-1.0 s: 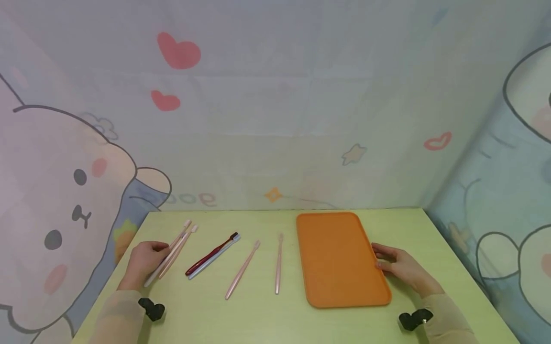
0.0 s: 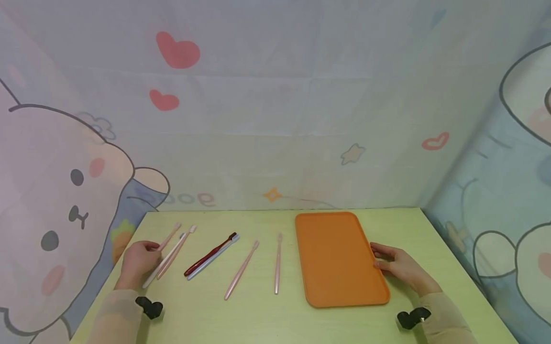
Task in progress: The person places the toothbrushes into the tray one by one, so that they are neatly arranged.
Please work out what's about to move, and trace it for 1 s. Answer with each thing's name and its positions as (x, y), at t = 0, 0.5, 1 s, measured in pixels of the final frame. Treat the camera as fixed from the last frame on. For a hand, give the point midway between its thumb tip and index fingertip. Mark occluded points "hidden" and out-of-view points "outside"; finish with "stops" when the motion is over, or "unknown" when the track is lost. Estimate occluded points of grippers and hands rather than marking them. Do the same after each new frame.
pink toothbrush: (161, 247) (168, 237) (198, 240)
left hand: (164, 245) (173, 237) (204, 228)

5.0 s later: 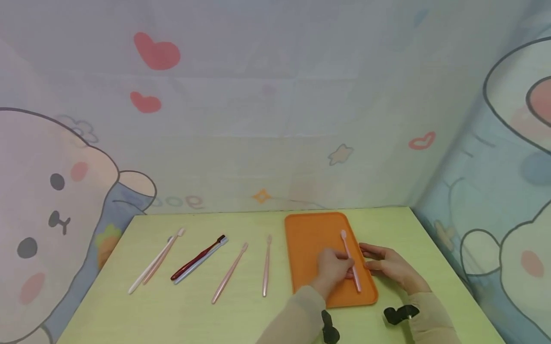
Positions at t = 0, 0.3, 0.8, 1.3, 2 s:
left hand: (346, 255) (350, 255) (351, 256) (350, 254) (295, 239)

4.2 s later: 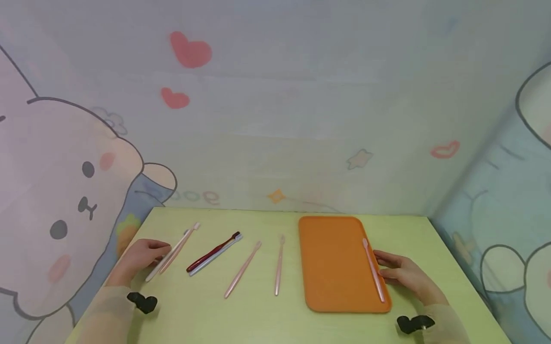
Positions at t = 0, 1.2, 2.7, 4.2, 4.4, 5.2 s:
white toothbrush: (167, 256) (168, 256) (164, 257) (161, 259) (161, 259) (158, 248)
left hand: (174, 244) (175, 248) (170, 250) (168, 253) (167, 253) (165, 243)

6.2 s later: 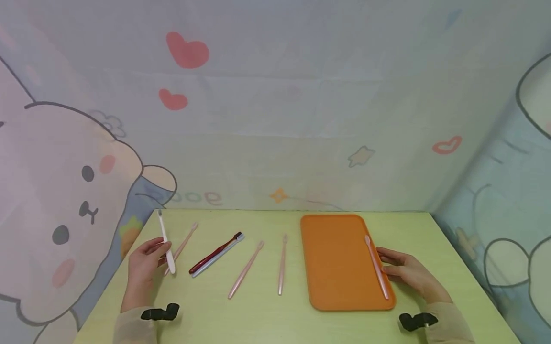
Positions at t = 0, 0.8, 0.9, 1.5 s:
white toothbrush: (166, 243) (196, 234) (206, 232) (264, 245)
left hand: (173, 236) (201, 227) (210, 227) (265, 240)

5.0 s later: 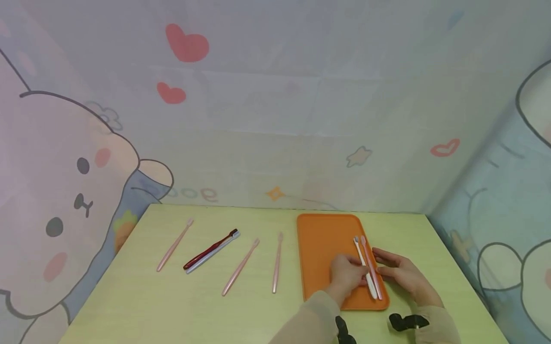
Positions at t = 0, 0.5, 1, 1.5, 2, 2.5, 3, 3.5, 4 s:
left hand: (359, 260) (357, 263) (358, 263) (358, 263) (357, 261) (350, 255) (328, 249) (304, 244) (287, 242)

